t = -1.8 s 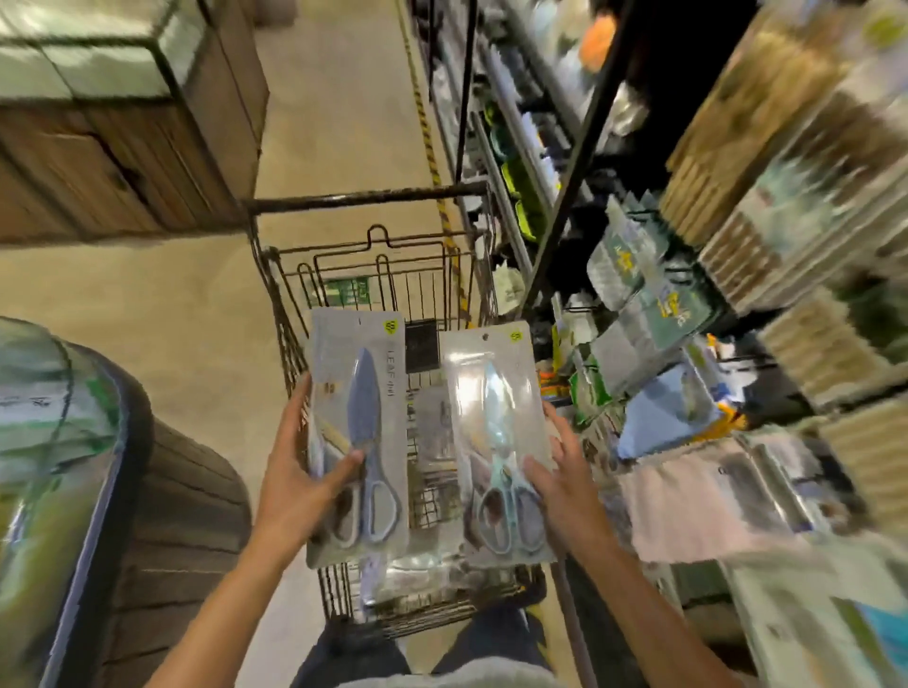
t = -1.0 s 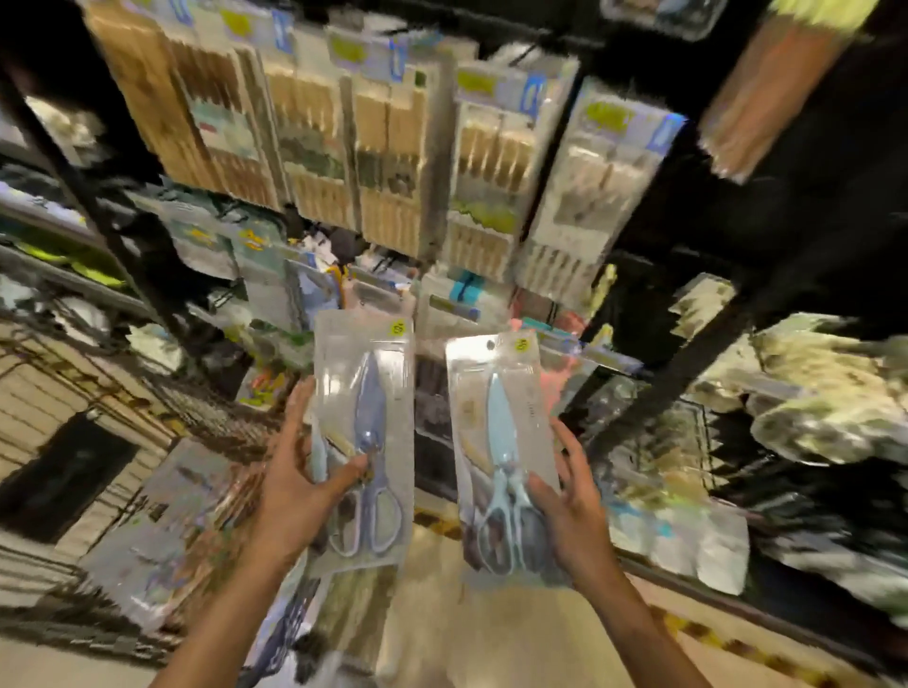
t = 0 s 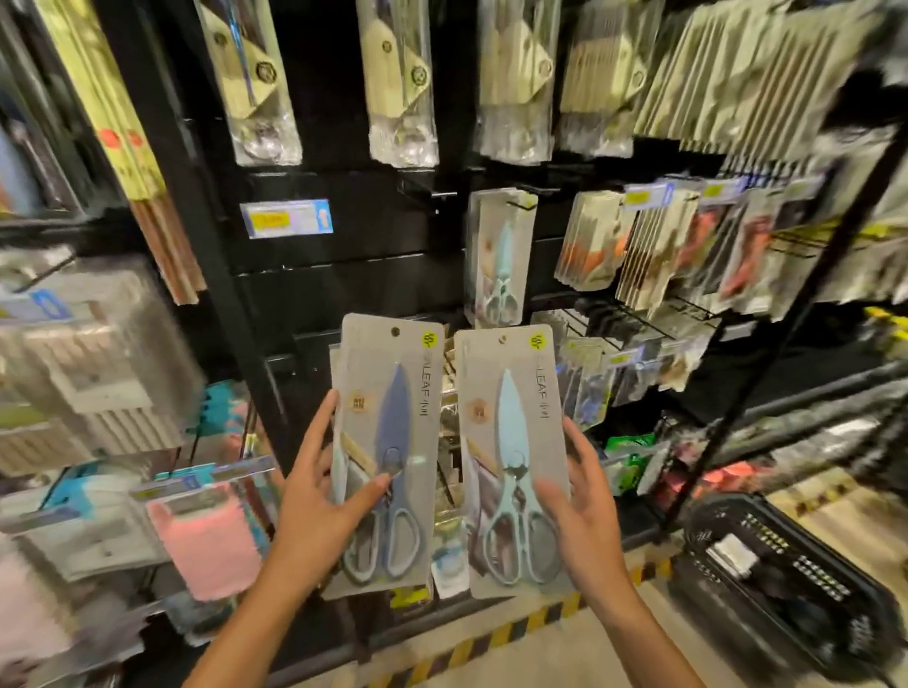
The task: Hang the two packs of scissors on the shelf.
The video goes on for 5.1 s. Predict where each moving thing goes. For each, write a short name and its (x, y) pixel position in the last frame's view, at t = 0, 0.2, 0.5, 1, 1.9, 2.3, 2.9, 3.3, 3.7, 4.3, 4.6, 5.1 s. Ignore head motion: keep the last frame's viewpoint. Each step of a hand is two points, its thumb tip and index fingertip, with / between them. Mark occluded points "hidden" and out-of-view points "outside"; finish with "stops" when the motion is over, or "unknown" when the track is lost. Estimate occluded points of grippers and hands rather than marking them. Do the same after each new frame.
pack of dark blue scissors: (387, 454) (397, 402) (431, 349) (492, 289) (488, 266) (496, 262) (499, 261) (497, 259) (509, 266) (536, 287) (542, 282) (536, 274)
pack of light blue scissors: (514, 460) (523, 414) (554, 364) (584, 293) (568, 272) (558, 273) (537, 256) (548, 241) (548, 241) (548, 241) hidden hidden
left hand: (391, 478)/(337, 390) (401, 425)/(350, 340) (438, 370)/(389, 291) (497, 308)/(454, 242) (492, 285)/(454, 224) (501, 281)/(460, 221) (503, 283)/(466, 219) (500, 282)/(463, 220) (518, 288)/(480, 226) (536, 299)/(500, 233) (543, 291)/(504, 227) (532, 282)/(500, 226)
right hand: (537, 473)/(565, 418) (550, 434)/(580, 381) (576, 392)/(606, 339) (589, 311)/(603, 274) (562, 296)/(583, 258) (554, 296)/(570, 256) (534, 279)/(556, 243) (533, 291)/(554, 251) (522, 323)/(540, 258) (547, 336)/(566, 278) (553, 330)/(574, 271) (549, 318)/(569, 260)

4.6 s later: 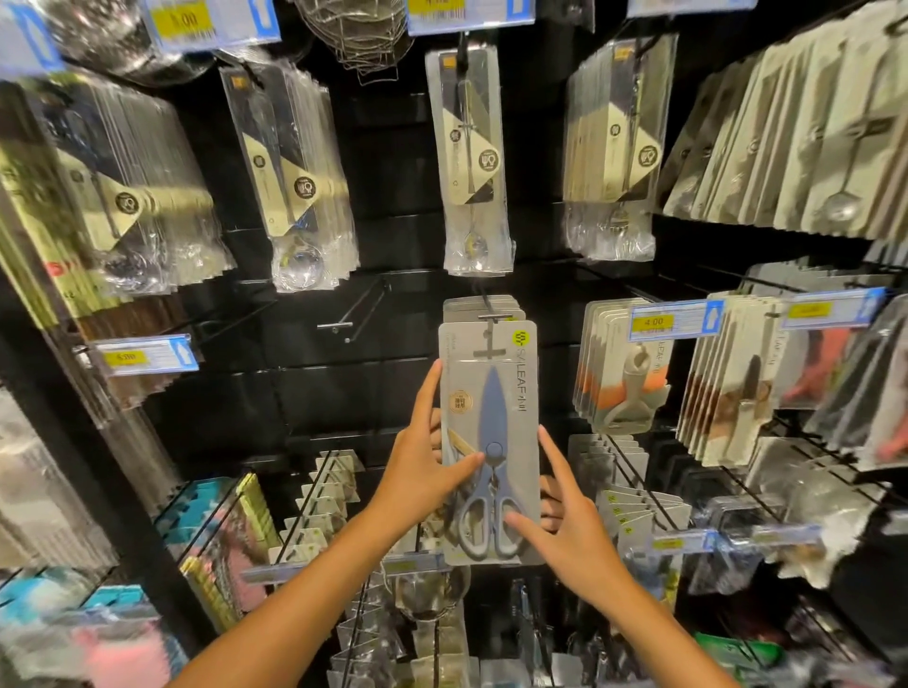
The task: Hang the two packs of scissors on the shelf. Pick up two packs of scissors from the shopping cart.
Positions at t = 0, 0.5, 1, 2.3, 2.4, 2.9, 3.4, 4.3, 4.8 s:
pack of dark blue scissors: (490, 441) (494, 423) (488, 401) hidden hidden hidden hidden hidden hidden
left hand: (487, 456)/(435, 362) (485, 435)/(448, 354) (486, 438)/(457, 354) outside outside outside outside outside outside
right hand: (507, 515)/(543, 428) (513, 490)/(545, 407) (505, 462)/(532, 390) outside outside outside outside outside outside

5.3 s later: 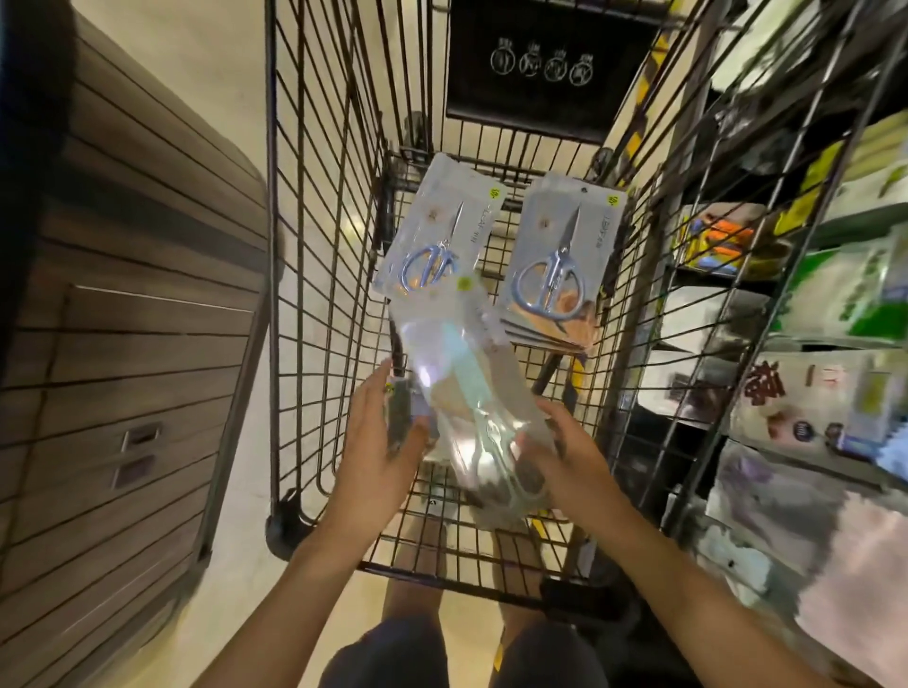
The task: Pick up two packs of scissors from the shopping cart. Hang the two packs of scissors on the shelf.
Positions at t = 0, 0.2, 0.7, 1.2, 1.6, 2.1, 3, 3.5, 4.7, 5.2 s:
pack of light blue scissors: (468, 397) (472, 384) (421, 394) (384, 397) (373, 390) (343, 379) hidden hidden hidden hidden
pack of dark blue scissors: (404, 411) (404, 411) (404, 411) (465, 430) (480, 435) (699, 525) hidden hidden hidden hidden
left hand: (427, 416)/(393, 358) (443, 405)/(400, 343) (441, 427)/(376, 333) (397, 436)/(337, 346) (388, 431)/(321, 329) (363, 463)/(147, 180) unknown
right hand: (518, 432)/(519, 399) (507, 432)/(514, 392) (477, 443)/(489, 401) (483, 464)/(492, 399) (505, 456)/(499, 438) (639, 534)/(792, 426) unknown

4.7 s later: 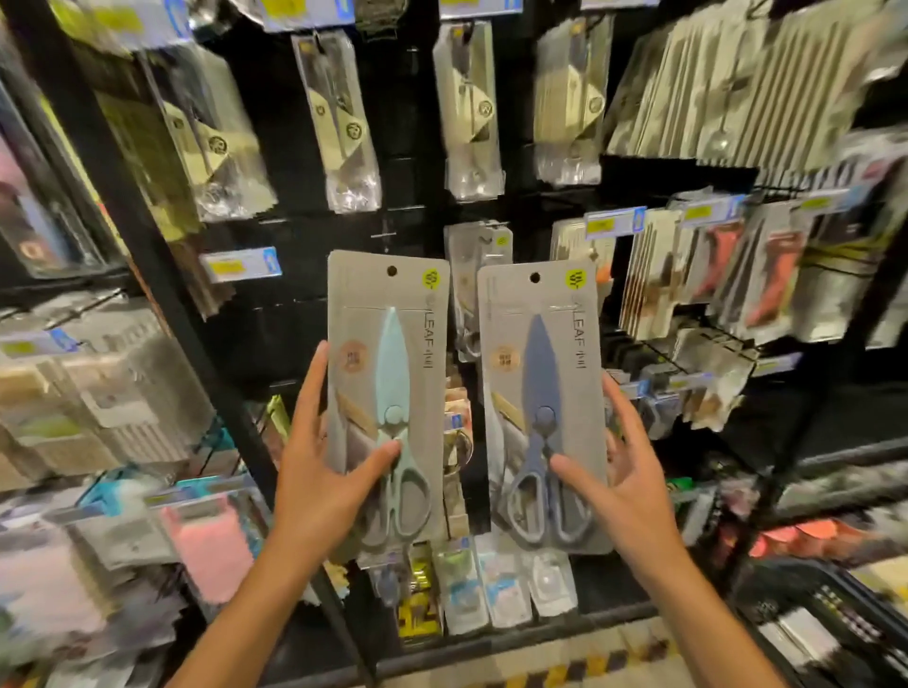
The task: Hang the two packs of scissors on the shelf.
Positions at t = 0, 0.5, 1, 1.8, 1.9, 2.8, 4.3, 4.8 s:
pack of light blue scissors: (387, 401) (403, 313) (408, 289) (413, 274) (411, 273) (408, 262) (428, 280) (488, 328)
pack of dark blue scissors: (543, 407) (521, 339) (508, 330) (499, 315) (499, 317) (492, 302) (488, 269) (488, 269)
left hand: (398, 447)/(323, 346) (416, 346)/(347, 265) (424, 314)/(362, 247) (428, 301)/(369, 237) (426, 301)/(368, 235) (423, 289)/(363, 223) (442, 305)/(379, 242) (491, 338)/(441, 268)
right hand: (553, 460)/(602, 377) (531, 372)/(566, 304) (515, 356)/(539, 303) (506, 340)/(530, 287) (505, 340)/(531, 286) (497, 325)/(524, 276) (457, 346)/(475, 281) (502, 382)/(523, 325)

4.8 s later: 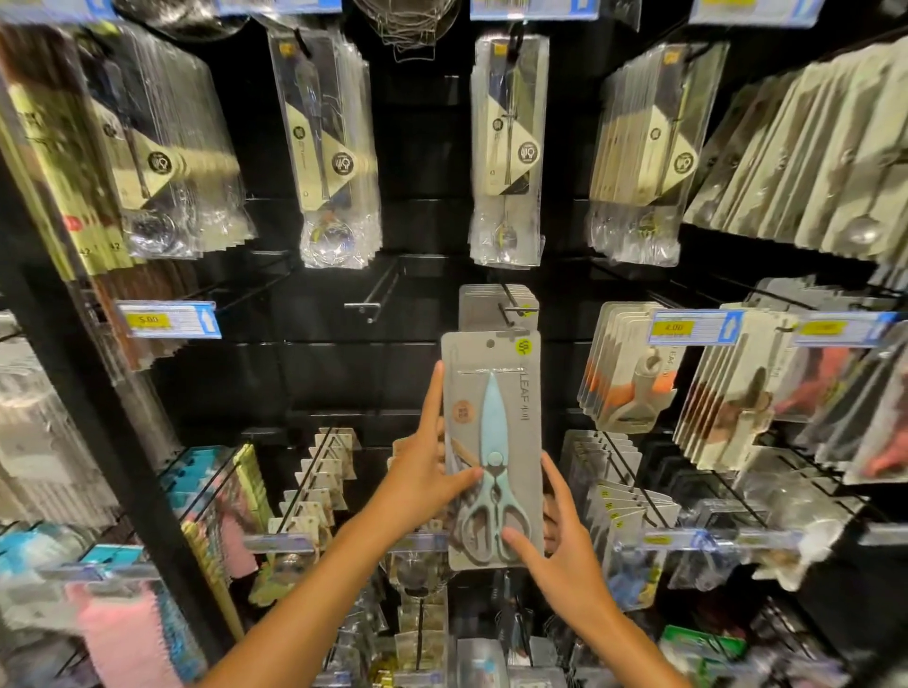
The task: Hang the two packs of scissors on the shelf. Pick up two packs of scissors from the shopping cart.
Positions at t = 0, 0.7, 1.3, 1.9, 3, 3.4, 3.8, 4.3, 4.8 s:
pack of light blue scissors: (492, 448) (510, 432) (505, 398) (506, 378) hidden hidden hidden hidden hidden
left hand: (493, 469)/(436, 360) (500, 442)/(459, 339) (514, 420)/(464, 328) (425, 500)/(418, 432) unknown
right hand: (501, 529)/(543, 451) (518, 508)/(561, 436) (510, 473)/(547, 399) (488, 514)/(485, 460) outside outside outside outside outside

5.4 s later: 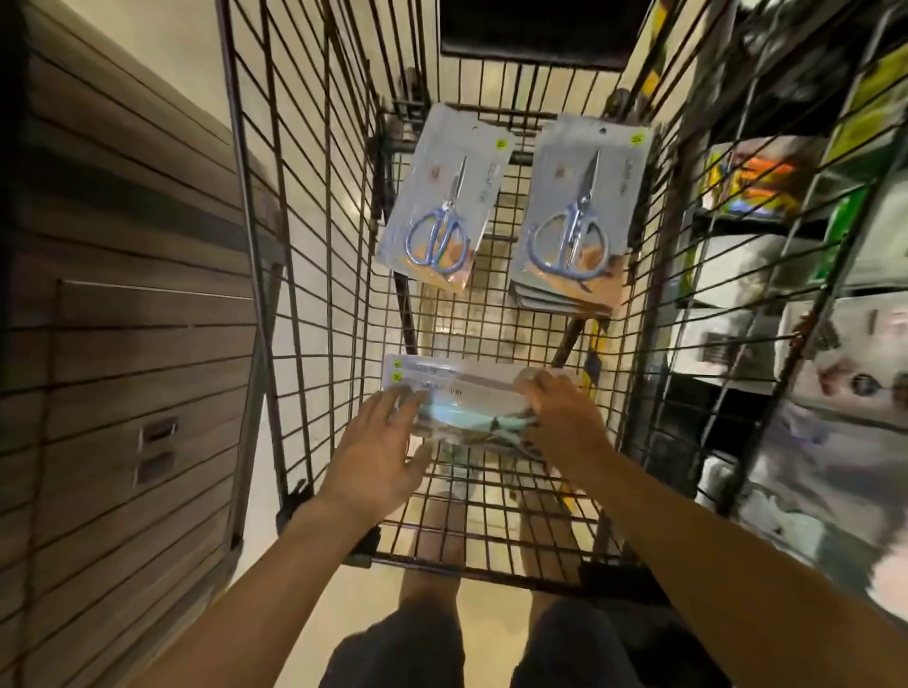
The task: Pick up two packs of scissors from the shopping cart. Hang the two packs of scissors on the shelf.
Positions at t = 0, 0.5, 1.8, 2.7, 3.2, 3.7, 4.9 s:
pack of light blue scissors: (475, 406) (498, 367) (410, 345) (347, 262) hidden hidden hidden
pack of light blue scissors: hidden (450, 399) (489, 405) (645, 367) hidden hidden hidden
left hand: (431, 436)/(422, 378) (428, 393)/(408, 333) (414, 392)/(373, 288) (334, 409)/(119, 55) unknown
right hand: (520, 434)/(517, 383) (539, 391)/(542, 371) (517, 433)/(533, 370) (640, 489)/(779, 319) unknown

